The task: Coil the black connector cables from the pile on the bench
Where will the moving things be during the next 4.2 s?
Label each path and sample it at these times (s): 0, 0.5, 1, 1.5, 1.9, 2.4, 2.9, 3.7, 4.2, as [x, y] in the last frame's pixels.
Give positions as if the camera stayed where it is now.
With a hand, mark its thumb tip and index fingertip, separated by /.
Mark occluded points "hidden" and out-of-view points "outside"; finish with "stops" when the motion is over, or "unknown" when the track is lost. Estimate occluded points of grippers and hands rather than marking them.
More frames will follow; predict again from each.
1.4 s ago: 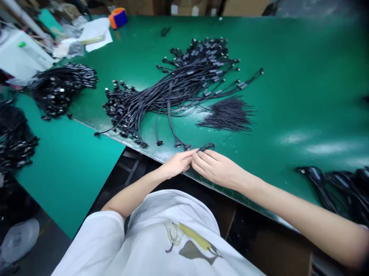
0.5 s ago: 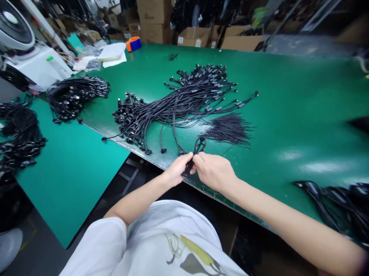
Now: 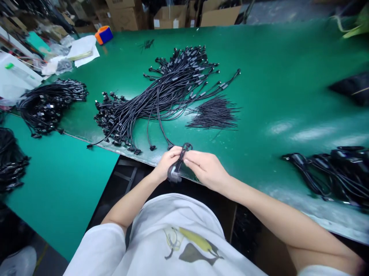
black connector cable: [180, 161] [185, 150] [187, 161] [192, 165] [194, 170] [297, 153] [317, 163] hidden hidden
black connector cable: hidden hidden hidden hidden hidden hidden hidden [116, 118] [154, 161]
left hand: [185, 155]/[190, 158] [181, 151]/[189, 159] [186, 159]/[192, 159] [187, 163]/[199, 165] [195, 165]/[198, 166] unknown
right hand: [186, 158]/[189, 167] [191, 153]/[198, 162] [195, 156]/[194, 158] [205, 165]/[200, 160] [201, 172]/[200, 168] [297, 165]/[288, 156] [333, 172]/[332, 164] [156, 42]/[157, 46] unknown

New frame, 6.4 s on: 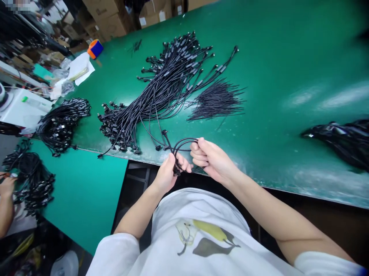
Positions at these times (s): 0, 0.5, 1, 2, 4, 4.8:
black connector cable: [180, 148] [189, 154] [199, 155] [212, 153] [235, 230] [173, 160]
left hand: [174, 151]/[182, 164] [186, 160]/[189, 170] [193, 161]/[198, 161] [207, 160]/[212, 160] unknown
right hand: [197, 137]/[196, 151] [205, 139]/[192, 144] [196, 138]/[199, 145] [210, 137]/[211, 142] [240, 192]/[224, 197] [226, 126]/[225, 123]

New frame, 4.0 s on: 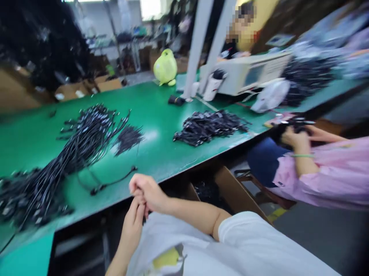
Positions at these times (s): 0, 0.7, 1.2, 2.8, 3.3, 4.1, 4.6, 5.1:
black connector cable: [143, 205] [106, 193] [123, 172] [120, 176] [118, 178] [113, 182] [126, 169] [140, 169]
black twist tie: hidden [136, 149] [128, 174] hidden hidden hidden hidden hidden
right hand: [133, 179]/[134, 190] [138, 151]/[138, 151] [127, 167]/[129, 168] unknown

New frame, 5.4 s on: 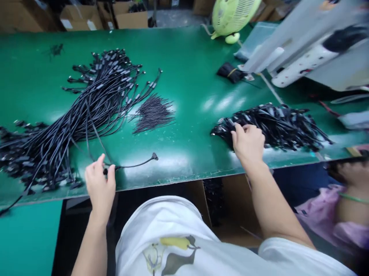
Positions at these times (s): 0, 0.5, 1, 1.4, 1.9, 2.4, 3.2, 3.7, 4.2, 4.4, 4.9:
black connector cable: [98, 138] [102, 142] [104, 141] [104, 138] [53, 68] [119, 173] [109, 164] [129, 175] [137, 175] [141, 180] [146, 176]
left hand: [116, 166]/[108, 154] [104, 174]/[107, 168] [88, 182]/[93, 167] [90, 187]/[103, 190] [22, 212]/[42, 234] [71, 194]/[81, 182] [67, 193]/[79, 175] [123, 193]/[131, 188] [128, 183]/[136, 193] [155, 199]/[143, 196] [150, 191]/[151, 190]
right hand: [233, 133]/[234, 127] [134, 151]/[120, 150] [94, 143]/[101, 145] [100, 136]/[105, 136] unknown

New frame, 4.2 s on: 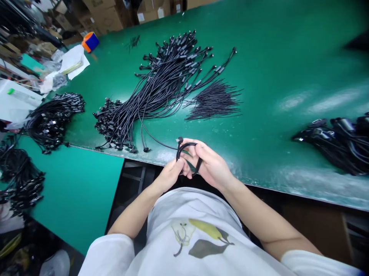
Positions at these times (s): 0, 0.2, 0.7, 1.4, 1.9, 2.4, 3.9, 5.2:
black connector cable: [188, 156] [189, 161] [195, 160] [198, 164] [191, 145] [200, 141] [192, 142] [299, 127]
black twist tie: hidden hidden hidden hidden [233, 118] [194, 146] hidden hidden
left hand: [183, 158]/[184, 170] [203, 182]/[189, 176] [198, 174]/[198, 173] [200, 164]/[204, 172] [192, 150]/[193, 158] [200, 147]/[205, 145] [193, 155]/[192, 155] [176, 151]/[175, 141]
right hand: [196, 144]/[189, 150] [192, 143]/[184, 152] [211, 130]/[190, 153] [202, 136]/[193, 143] [238, 119]/[242, 120] [206, 154]/[200, 154] [194, 147]/[194, 152] [300, 141]/[293, 135]

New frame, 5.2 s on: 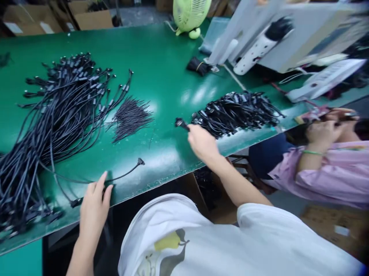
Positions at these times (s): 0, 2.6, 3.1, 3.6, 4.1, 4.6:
black connector cable: [84, 182] [147, 219] [99, 195] [88, 184] [114, 188] [118, 187]
right hand: [188, 135]/[185, 130] [135, 203]/[136, 194] [151, 153]/[149, 146] [150, 172]/[149, 172] [116, 178]/[123, 174] [120, 174]/[130, 185]

